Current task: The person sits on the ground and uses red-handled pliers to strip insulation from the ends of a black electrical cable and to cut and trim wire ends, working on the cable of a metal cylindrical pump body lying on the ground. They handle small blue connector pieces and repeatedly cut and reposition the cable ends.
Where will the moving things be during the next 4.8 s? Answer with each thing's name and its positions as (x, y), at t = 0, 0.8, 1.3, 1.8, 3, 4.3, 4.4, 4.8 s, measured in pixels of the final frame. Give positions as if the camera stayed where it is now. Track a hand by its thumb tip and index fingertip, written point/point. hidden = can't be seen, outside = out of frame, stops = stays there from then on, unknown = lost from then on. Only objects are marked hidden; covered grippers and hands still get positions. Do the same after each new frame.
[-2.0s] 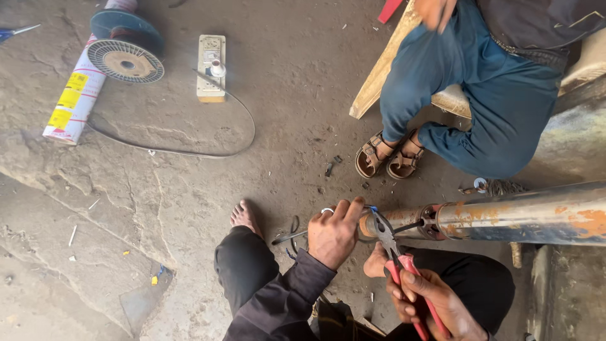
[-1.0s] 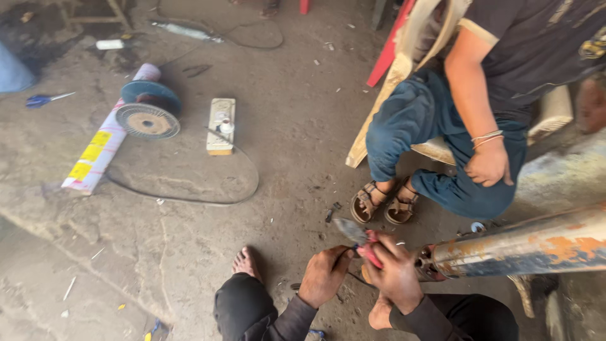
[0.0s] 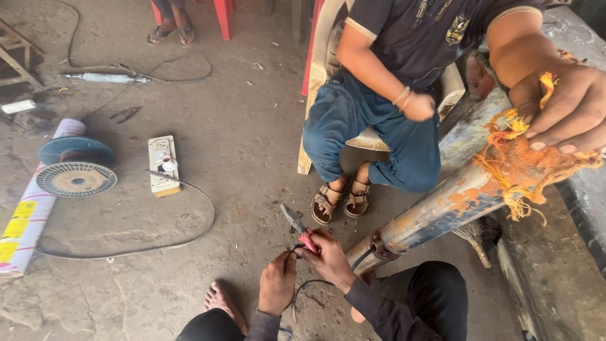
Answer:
red-handled pliers: (302, 233) (306, 224) (323, 221) (339, 242) (341, 248) (346, 255) (346, 256) (340, 275)
black electrical cable: (301, 286) (306, 283) (298, 288) (293, 284) (304, 266) (308, 269) (307, 267) (310, 271)
left hand: (294, 251)/(296, 251) (301, 239)/(299, 246) (286, 228)/(299, 232) (294, 238)/(303, 226) (303, 237)/(302, 221) (305, 248)/(305, 235) (304, 249)/(304, 236) (297, 242)/(295, 247)
right hand: (292, 247)/(299, 235) (292, 228)/(298, 222) (307, 221)/(318, 234) (334, 253)/(327, 242) (355, 272)/(344, 250) (358, 270)/(357, 252) (357, 272)/(357, 255) (342, 297)/(345, 289)

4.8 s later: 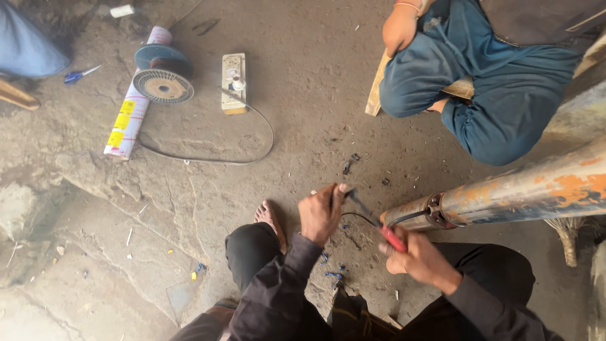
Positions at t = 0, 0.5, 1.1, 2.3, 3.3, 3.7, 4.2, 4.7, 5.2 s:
red-handled pliers: (381, 225) (409, 312) (401, 254) (404, 257) (387, 239) (389, 237) (399, 240) (404, 243) (412, 243)
black electrical cable: (350, 214) (319, 203) (358, 217) (314, 188) (318, 211) stops
left hand: (344, 184)/(341, 188) (306, 149)/(310, 145) (356, 186)/(342, 201) (373, 200)/(351, 205) (364, 198)/(373, 198) (365, 199)/(373, 197) (368, 204)/(372, 198) (368, 209)/(370, 204) (368, 212)/(372, 206)
right hand: (377, 246)/(383, 240) (382, 279)/(388, 271) (398, 280)/(394, 263) (404, 287)/(406, 263) (377, 259)/(383, 237) (379, 257)/(388, 232) (397, 263)/(409, 231) (405, 264)/(417, 227) (414, 265)/(432, 232)

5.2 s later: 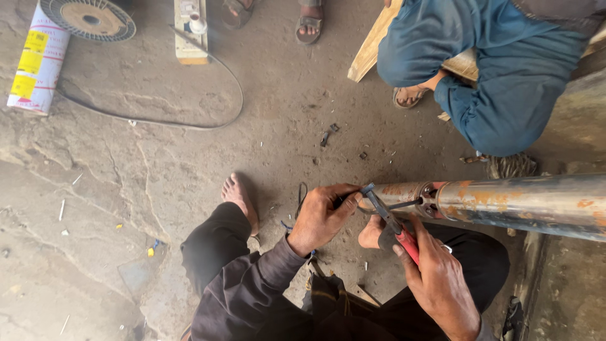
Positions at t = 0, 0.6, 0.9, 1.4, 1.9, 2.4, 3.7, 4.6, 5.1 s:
red-handled pliers: (396, 227) (399, 228) (397, 230) (352, 247) (376, 253) (398, 238) (381, 224) (380, 246) (385, 248)
black electrical cable: (303, 191) (300, 196) (300, 194) (336, 192) (329, 200) (344, 204) (350, 201) (332, 197) (347, 200)
left hand: (358, 198)/(361, 190) (362, 197)/(364, 189) (363, 199)/(365, 193) (338, 159)/(332, 165) (328, 166)/(334, 183) (349, 179)/(345, 185) (358, 183)/(346, 185) (332, 171)/(331, 180) (368, 215)/(373, 203)
right hand: (398, 249)/(416, 216) (400, 250)/(411, 217) (387, 243)/(392, 246) (341, 264)/(350, 271) (371, 281)/(372, 262) (400, 268)/(386, 248) (367, 239)/(372, 243) (371, 277)/(367, 247) (390, 285)/(374, 261)

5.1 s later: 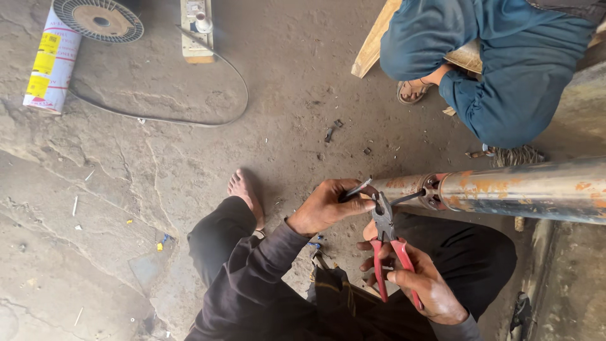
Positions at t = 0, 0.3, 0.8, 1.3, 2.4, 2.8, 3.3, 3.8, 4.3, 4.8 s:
red-handled pliers: (388, 241) (387, 242) (388, 242) (387, 246) (402, 230) (404, 225) (360, 222) (348, 247) (432, 286) (385, 234)
black electrical cable: (350, 193) (353, 197) (350, 193) (349, 191) (315, 183) (314, 183) (353, 188) (339, 181) (307, 180) (340, 191)
left hand: (370, 207)/(376, 196) (376, 212)/(380, 197) (375, 212)/(379, 196) (373, 204)/(373, 196) (368, 191)/(377, 180) (366, 190)/(375, 179) (339, 164)/(334, 174) (337, 155)/(334, 153) (272, 124)/(271, 126) (338, 167)/(333, 172)
right hand: (393, 276)/(377, 253) (393, 280)/(373, 255) (391, 274)/(375, 252) (398, 286)/(372, 252) (400, 264)/(399, 231) (405, 248)/(431, 228) (350, 244)/(352, 248) (341, 274)/(347, 277) (397, 281)/(403, 290) (380, 260)/(378, 255)

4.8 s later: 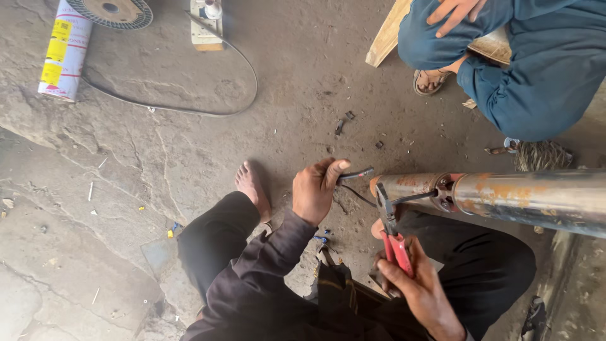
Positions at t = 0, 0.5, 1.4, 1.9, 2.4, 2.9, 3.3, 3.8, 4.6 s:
red-handled pliers: (392, 233) (394, 243) (393, 244) (391, 243) (395, 245) (373, 234) (365, 245) (371, 228) (388, 243)
black electrical cable: (347, 188) (347, 192) (323, 171) (325, 177) (325, 174) (354, 182) (356, 180) (365, 190) (328, 170)
left hand: (346, 163)/(340, 167) (343, 175)/(325, 189) (354, 185)/(329, 201) (350, 183)/(329, 195) (354, 184)/(331, 198) (350, 163)/(342, 173) (355, 166)/(343, 175) (358, 174)/(346, 185) (359, 196)/(345, 195)
right hand: (385, 260)/(384, 253) (391, 274)/(387, 254) (390, 274)/(386, 261) (390, 273)/(386, 259) (389, 274)/(387, 267) (364, 258)/(366, 253) (357, 280)/(355, 271) (358, 245)/(355, 243) (382, 255)/(388, 254)

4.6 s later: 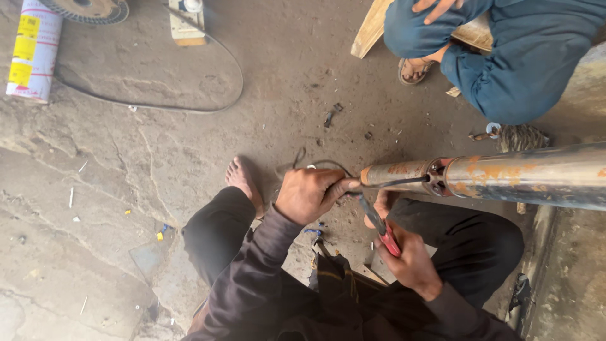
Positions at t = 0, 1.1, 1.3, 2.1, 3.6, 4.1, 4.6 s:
red-handled pliers: (383, 231) (382, 279) (378, 244) (378, 219) (376, 216) (389, 218) (399, 213)
black electrical cable: (322, 162) (306, 154) (318, 184) (338, 176) (353, 185) (356, 194) (358, 192)
left hand: (354, 186)/(340, 186) (250, 122)/(255, 111) (295, 135)/(295, 128) (330, 144)/(329, 134) (356, 165)/(356, 167) (360, 170)/(369, 166) (364, 177)/(369, 167)
right hand: (378, 243)/(383, 242) (376, 310)/(367, 290) (381, 278)/(383, 254) (379, 252)/(371, 221) (364, 241)/(361, 217) (384, 245)/(377, 222) (395, 233)/(407, 198)

